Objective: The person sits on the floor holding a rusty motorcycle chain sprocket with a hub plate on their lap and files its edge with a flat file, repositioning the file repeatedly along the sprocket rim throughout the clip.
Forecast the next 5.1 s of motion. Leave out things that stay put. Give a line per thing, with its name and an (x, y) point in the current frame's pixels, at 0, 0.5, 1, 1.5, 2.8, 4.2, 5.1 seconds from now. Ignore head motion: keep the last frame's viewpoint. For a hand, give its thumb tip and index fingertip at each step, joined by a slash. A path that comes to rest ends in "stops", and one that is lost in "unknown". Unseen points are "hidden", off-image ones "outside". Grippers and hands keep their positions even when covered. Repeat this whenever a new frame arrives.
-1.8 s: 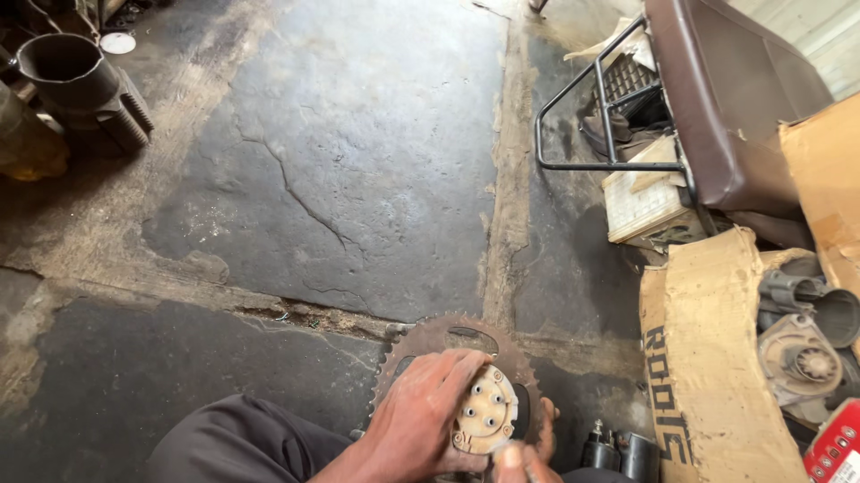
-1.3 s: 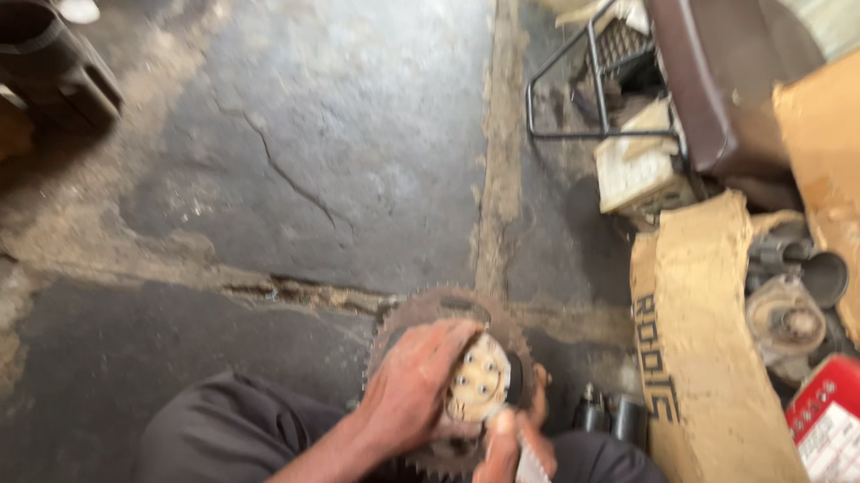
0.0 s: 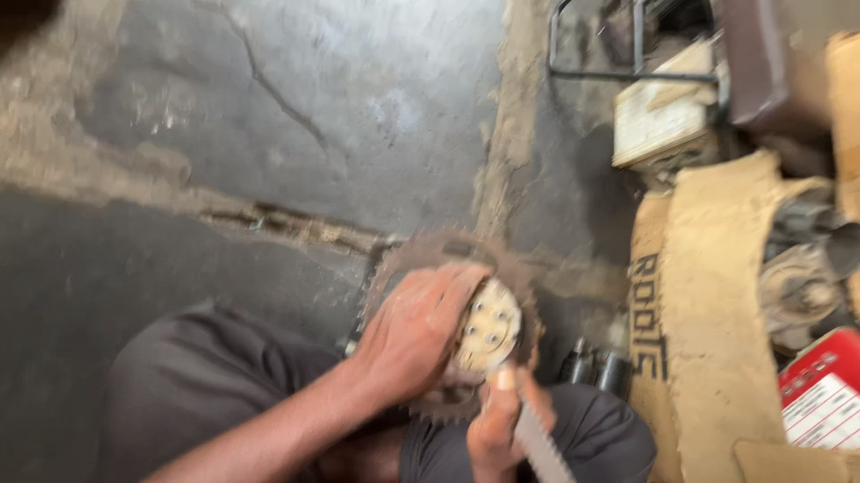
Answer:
hacksaw blade: (533, 437) (557, 458) (552, 456) (546, 449) (558, 447) (495, 402) (518, 427)
left hand: (483, 338)/(489, 261) (497, 360)/(485, 274) (495, 344)/(485, 272) (497, 363)/(484, 271) (492, 367)/(483, 272) (466, 372)/(490, 272) (483, 370)/(483, 269)
right hand: (511, 375)/(499, 380) (531, 369)/(514, 391) (525, 368)/(508, 392) (534, 370)/(511, 393) (520, 372)/(503, 383) (509, 392)/(491, 401) (502, 375)/(495, 382)

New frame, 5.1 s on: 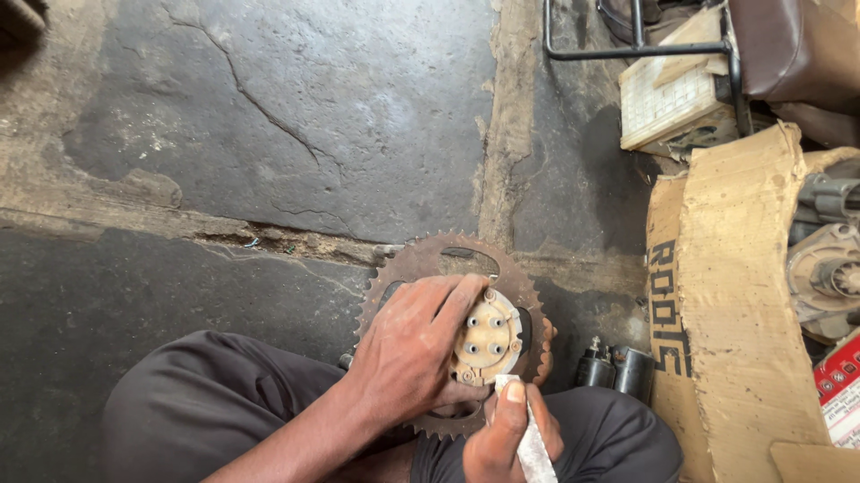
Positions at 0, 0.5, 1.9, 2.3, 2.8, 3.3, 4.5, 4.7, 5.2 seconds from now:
hacksaw blade: (531, 443) (554, 444) (548, 448) (552, 446) (572, 440) (571, 430) (545, 445) (554, 446) (549, 451)
right hand: (510, 388)/(505, 394) (543, 389)/(511, 405) (530, 384)/(505, 403) (541, 380)/(515, 405) (561, 386)/(532, 408) (553, 370)/(527, 386) (529, 391)/(506, 394) (536, 382)/(513, 404) (524, 385)/(507, 413)

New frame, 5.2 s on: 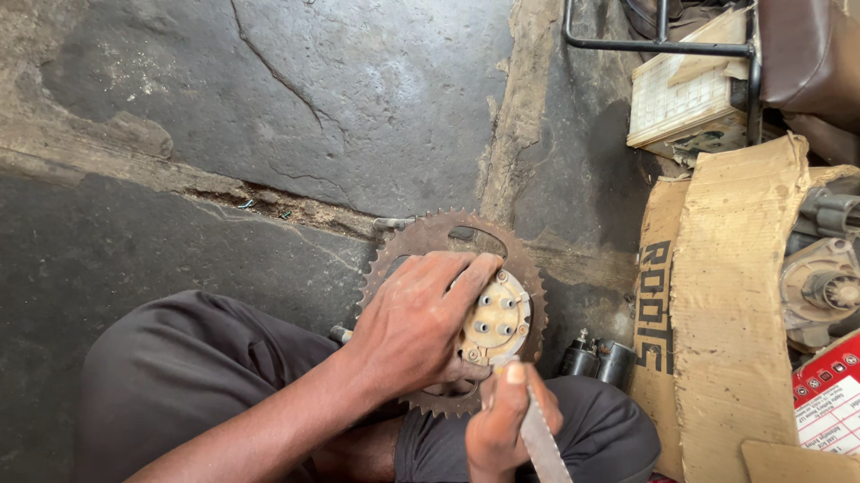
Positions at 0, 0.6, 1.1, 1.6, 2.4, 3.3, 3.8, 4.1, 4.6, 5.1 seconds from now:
hacksaw blade: (537, 435) (511, 386) (528, 436) (533, 438) (530, 440) (541, 442) (545, 438) (532, 441) (642, 431) (662, 375)
left hand: (494, 355)/(491, 258) (488, 366)/(488, 256) (492, 377)/(486, 259) (488, 378)/(485, 261) (493, 372)/(488, 261) (489, 350)/(490, 259) (485, 357)/(485, 262) (486, 346)/(486, 259) (474, 329)/(494, 259) (470, 377)/(491, 263)
right hand: (518, 369)/(497, 395) (507, 338)/(489, 343) (503, 370)/(489, 367) (501, 370)/(486, 397) (507, 376)/(491, 359) (499, 378)/(480, 400) (520, 370)/(500, 410) (509, 373)/(485, 405) (534, 374)/(509, 387) (529, 355)/(537, 356)

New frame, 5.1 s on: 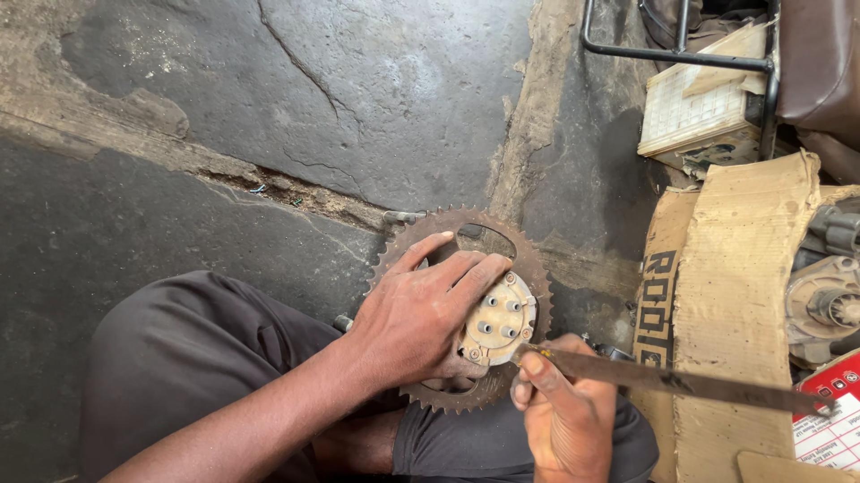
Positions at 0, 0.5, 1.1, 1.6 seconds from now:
hacksaw blade: (665, 381) (687, 411) (660, 424) (669, 426)
left hand: (475, 372)/(504, 260) (480, 378)/(505, 259) (491, 364)/(502, 260) (482, 371)/(504, 262)
right hand: (533, 354)/(541, 356) (564, 364)/(591, 360) (538, 351)/(545, 357) (543, 355)/(525, 368)

